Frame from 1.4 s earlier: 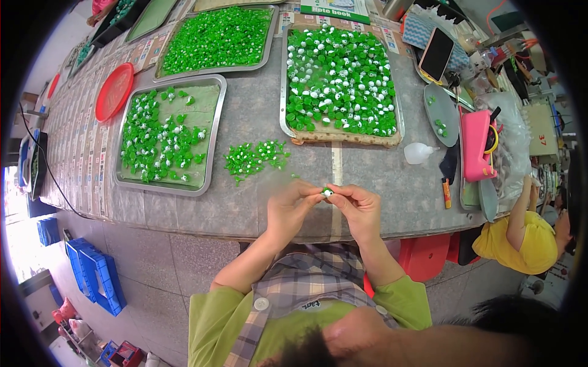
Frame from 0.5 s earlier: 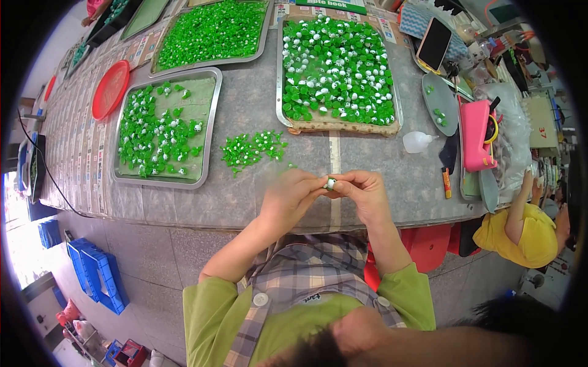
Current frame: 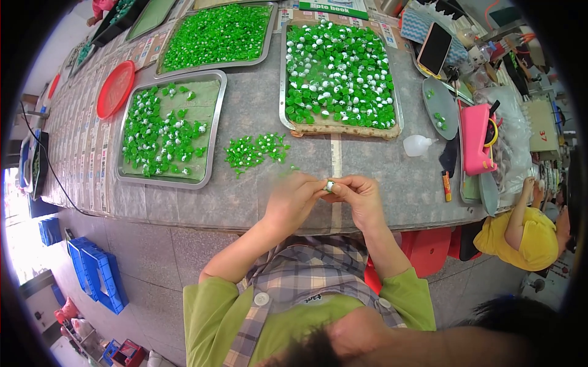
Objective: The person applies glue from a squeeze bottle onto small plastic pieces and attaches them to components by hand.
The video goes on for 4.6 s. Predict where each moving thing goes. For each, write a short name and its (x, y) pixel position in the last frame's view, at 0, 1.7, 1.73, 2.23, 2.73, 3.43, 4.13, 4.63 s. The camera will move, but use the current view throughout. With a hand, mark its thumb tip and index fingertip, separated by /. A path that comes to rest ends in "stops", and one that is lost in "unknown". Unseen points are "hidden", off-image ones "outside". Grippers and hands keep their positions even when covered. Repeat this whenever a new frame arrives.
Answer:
white squeeze glue bottle: (417, 145) (358, 184) (363, 184) (384, 179) (367, 176) (360, 180) (363, 179) (367, 175)
small green plastic piece: hidden (308, 180) (309, 179) (315, 174) (301, 176) (297, 176) (298, 174) (302, 170)
left hand: (322, 191)/(324, 182) (305, 179)/(305, 175) (305, 177)/(305, 174) (306, 170)/(312, 165) (296, 177)/(297, 174) (291, 174)/(291, 172) (293, 172)/(293, 171) (294, 169)/(296, 164)
right hand: (335, 186)/(331, 182) (348, 193)/(358, 177) (354, 191)/(364, 176) (384, 188)/(388, 168) (370, 180)/(358, 167) (357, 177)/(352, 174) (358, 178)/(356, 171) (365, 174)/(359, 167)

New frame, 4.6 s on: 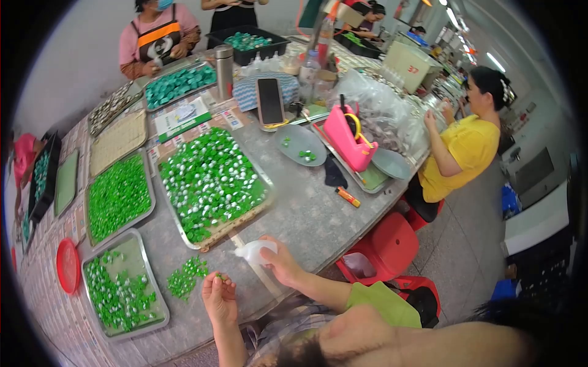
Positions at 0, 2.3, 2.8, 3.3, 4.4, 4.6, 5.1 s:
white squeeze glue bottle: (258, 251) (263, 258) (265, 260) (263, 262) (291, 195) stops
left hand: (216, 279)/(215, 275) (222, 280)/(228, 280) (224, 280)/(225, 276) (223, 281)/(224, 276) (214, 283)/(213, 281) (214, 284)/(212, 282) (218, 280)/(219, 278)
right hand: (261, 250)/(258, 246) (269, 260)/(271, 244) (275, 260)/(273, 246) (270, 263)/(271, 248) (240, 214)/(240, 209) (217, 224)/(216, 217) (244, 264)/(233, 258)

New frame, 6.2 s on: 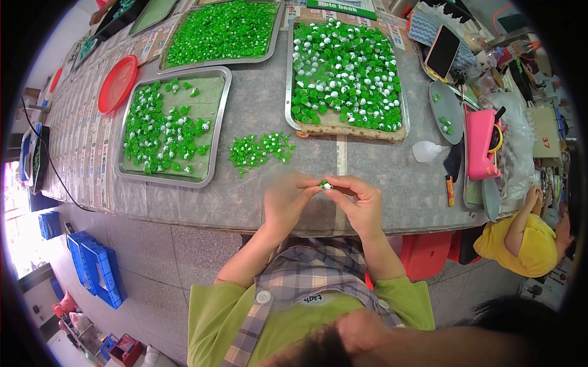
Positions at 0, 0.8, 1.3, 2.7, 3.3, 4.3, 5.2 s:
white squeeze glue bottle: (426, 151) (426, 151) (426, 151) (426, 153) (333, 193) (388, 190) (377, 198)
left hand: (316, 187)/(314, 181) (327, 195)/(328, 185) (328, 196)/(330, 185) (283, 179)/(280, 172) (307, 180)/(307, 174) (306, 171)/(312, 168) (308, 177)/(312, 175)
right hand: (331, 192)/(330, 179) (341, 194)/(338, 185) (343, 189)/(338, 183) (420, 153)/(426, 149) (324, 202)/(323, 174) (383, 197)/(392, 178) (376, 203)/(387, 185)

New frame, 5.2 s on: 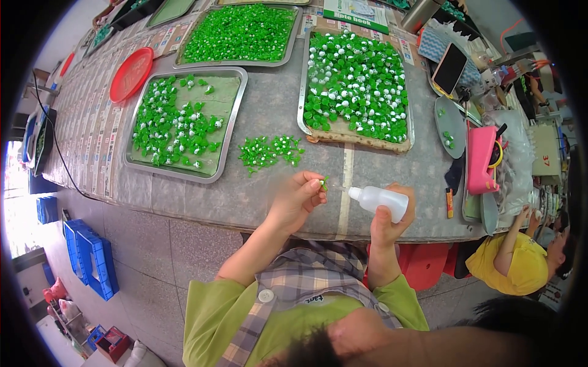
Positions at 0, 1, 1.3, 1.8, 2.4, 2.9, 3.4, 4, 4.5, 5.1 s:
white squeeze glue bottle: (382, 202) (384, 199) (388, 202) (380, 202) (430, 168) stops
small green plastic piece: (323, 183) (322, 183) (321, 183) (319, 182) (309, 176) (300, 172) (312, 177) (326, 184) (329, 188) hidden
right hand: (380, 208)/(391, 192) (385, 206)/(391, 191) (391, 209)/(395, 192) (381, 207)/(389, 193) (427, 168)/(434, 161) (418, 157)/(429, 151) (357, 136)/(354, 127) (340, 190)/(339, 177) (340, 192)/(338, 180) (347, 195)/(344, 185)

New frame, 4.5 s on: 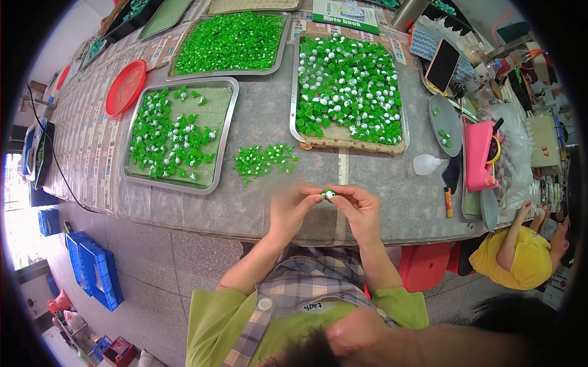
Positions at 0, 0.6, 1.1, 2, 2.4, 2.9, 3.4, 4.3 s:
white squeeze glue bottle: (426, 164) (426, 164) (426, 164) (426, 164) (425, 163) (426, 164) (430, 167) (329, 214)
green and white plastic figurine: (329, 195) (337, 199) (335, 197) (219, 155) hidden hidden hidden hidden
pile of small green plastic pieces: (264, 161) (264, 161) (264, 161) (264, 161) (266, 162) (281, 166) (280, 169) (270, 173)
left hand: (318, 195)/(319, 192) (327, 201)/(328, 194) (327, 203)/(329, 192) (223, 167)/(219, 157) (270, 172)/(262, 146) (294, 172)/(291, 146) (296, 178)/(294, 168) (307, 194)/(310, 188)
right hand: (335, 198)/(333, 186) (343, 201)/(339, 191) (343, 197)/(338, 190) (408, 180)/(409, 173) (426, 169)/(441, 161) (424, 165)/(431, 159) (428, 169)/(436, 163) (314, 225)/(314, 201)

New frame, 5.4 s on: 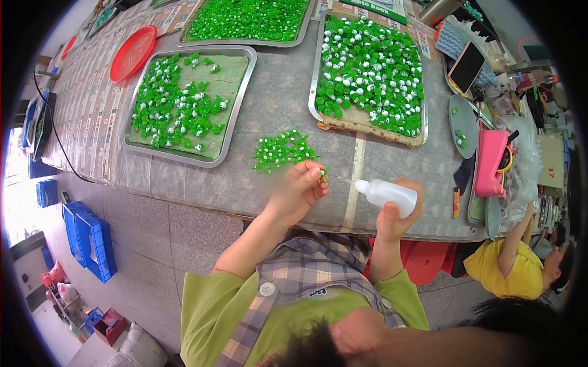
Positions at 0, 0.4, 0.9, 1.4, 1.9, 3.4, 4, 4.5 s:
white squeeze glue bottle: (390, 196) (384, 196) (391, 196) (387, 195) (389, 198) (446, 166) stops
green and white plastic figurine: hidden hidden hidden hidden hidden hidden (350, 106) (354, 174)
left hand: (316, 168)/(319, 169) (317, 169)/(320, 170) (315, 167)/(318, 172) (315, 167)/(317, 174) (319, 172)/(321, 168) (304, 160)/(308, 158) (301, 158)/(303, 158) (323, 166)/(325, 164)
right hand: (390, 206)/(399, 186) (381, 202)/(392, 186) (390, 204)/(396, 187) (386, 200)/(395, 185) (390, 205)/(398, 187) (431, 153)/(441, 149) (352, 112)/(355, 106) (359, 177)/(356, 166)

